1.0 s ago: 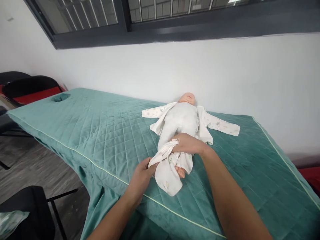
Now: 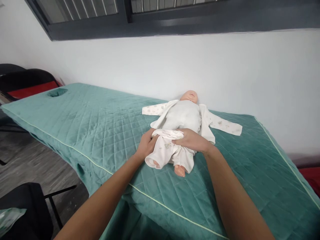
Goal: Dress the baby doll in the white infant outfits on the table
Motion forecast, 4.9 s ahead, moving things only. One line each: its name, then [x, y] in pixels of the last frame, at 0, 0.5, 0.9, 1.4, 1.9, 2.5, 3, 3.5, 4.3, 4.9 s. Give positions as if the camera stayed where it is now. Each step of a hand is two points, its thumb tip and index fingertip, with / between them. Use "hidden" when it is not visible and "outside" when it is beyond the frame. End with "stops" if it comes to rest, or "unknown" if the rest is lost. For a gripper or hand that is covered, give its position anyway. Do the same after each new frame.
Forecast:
white patterned baby pants: [170, 149] [173, 144] [173, 144] [173, 145] [173, 145] [173, 144] [174, 144] [172, 146] [174, 150] [174, 150]
left hand: [159, 134]/[160, 136] [163, 128]/[162, 130] [163, 126]/[162, 129] [163, 126]/[162, 129] [163, 126]/[162, 129] [163, 127]/[163, 128] [161, 125]/[162, 128] [162, 124]/[162, 129] [165, 119]/[162, 121] [162, 113]/[161, 114]
right hand: [172, 141]/[168, 137] [176, 133]/[172, 131] [175, 133]/[172, 131] [174, 131]/[175, 131] [174, 130]/[175, 130] [174, 130]/[175, 130] [175, 128]/[176, 129] [173, 130]/[175, 130] [179, 120]/[179, 126] [202, 127]/[205, 130]

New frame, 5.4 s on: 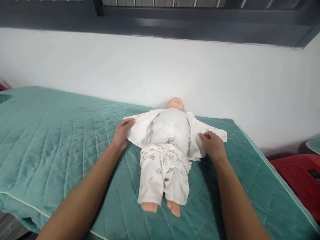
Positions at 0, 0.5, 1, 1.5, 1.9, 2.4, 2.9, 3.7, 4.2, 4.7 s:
white patterned baby pants: [165, 171] [165, 171] [164, 175] [164, 174] [165, 171] [167, 164] [164, 168] [164, 168] [170, 166] [170, 169]
left hand: [136, 121]/[135, 120] [132, 126]/[131, 123] [156, 157]/[159, 151] [159, 139]/[159, 142] [156, 136]/[154, 141] [150, 131]/[148, 137] [162, 139]/[159, 137] [159, 124]/[155, 125] [152, 132]/[154, 128] [153, 136]/[156, 133]
right hand: [200, 134]/[201, 139] [217, 140]/[220, 143] [168, 162]/[172, 154] [164, 147]/[173, 153] [170, 146]/[182, 154] [194, 137]/[194, 141] [174, 137]/[174, 139] [179, 135]/[178, 139] [200, 126]/[196, 128] [187, 144]/[189, 141]

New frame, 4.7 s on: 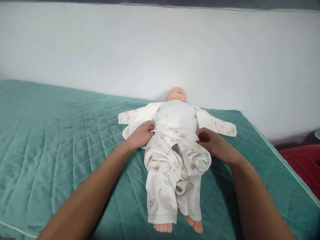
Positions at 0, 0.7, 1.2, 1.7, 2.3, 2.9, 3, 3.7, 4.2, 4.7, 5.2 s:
white patterned baby pants: [175, 171] [174, 173] [173, 172] [172, 170] [172, 172] [171, 171] [171, 170] stops
left hand: [154, 135]/[158, 130] [158, 137]/[162, 127] [159, 133]/[163, 125] [156, 132]/[159, 129] [156, 123]/[158, 125] [159, 119]/[158, 124] [160, 120]/[160, 123] [161, 114]/[155, 117] [161, 117]/[157, 118] [156, 131]/[158, 127] [158, 132]/[159, 129]
right hand: [194, 142]/[196, 139] [193, 141]/[194, 134] [195, 137]/[196, 135] [193, 137]/[194, 136] [196, 133]/[196, 129] [189, 130]/[192, 134] [191, 128]/[193, 132] [189, 118]/[192, 122] [192, 118]/[194, 123] [196, 129]/[196, 126] [195, 132]/[194, 129]

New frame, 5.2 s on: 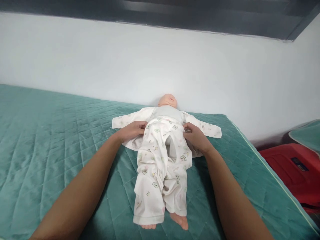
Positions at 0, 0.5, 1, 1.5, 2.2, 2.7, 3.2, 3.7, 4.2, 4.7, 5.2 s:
left hand: [149, 134]/[151, 132] [149, 127]/[149, 125] [148, 133]/[150, 130] [152, 130]/[157, 124] [155, 126]/[157, 124] unknown
right hand: [184, 134]/[183, 131] [186, 133]/[184, 132] [184, 136]/[184, 135] [180, 132]/[177, 127] [180, 130]/[179, 126] [180, 133]/[179, 129] [177, 131]/[175, 127] [179, 132]/[178, 133] [182, 130]/[178, 132] [182, 129]/[179, 125] [182, 121]/[185, 118]

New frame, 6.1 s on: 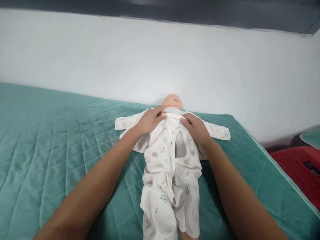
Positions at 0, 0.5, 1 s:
white patterned baby pants: [172, 173] [171, 165] [170, 165]
right hand: [181, 119]/[182, 123] [181, 111]/[181, 117] [181, 115]/[183, 121]

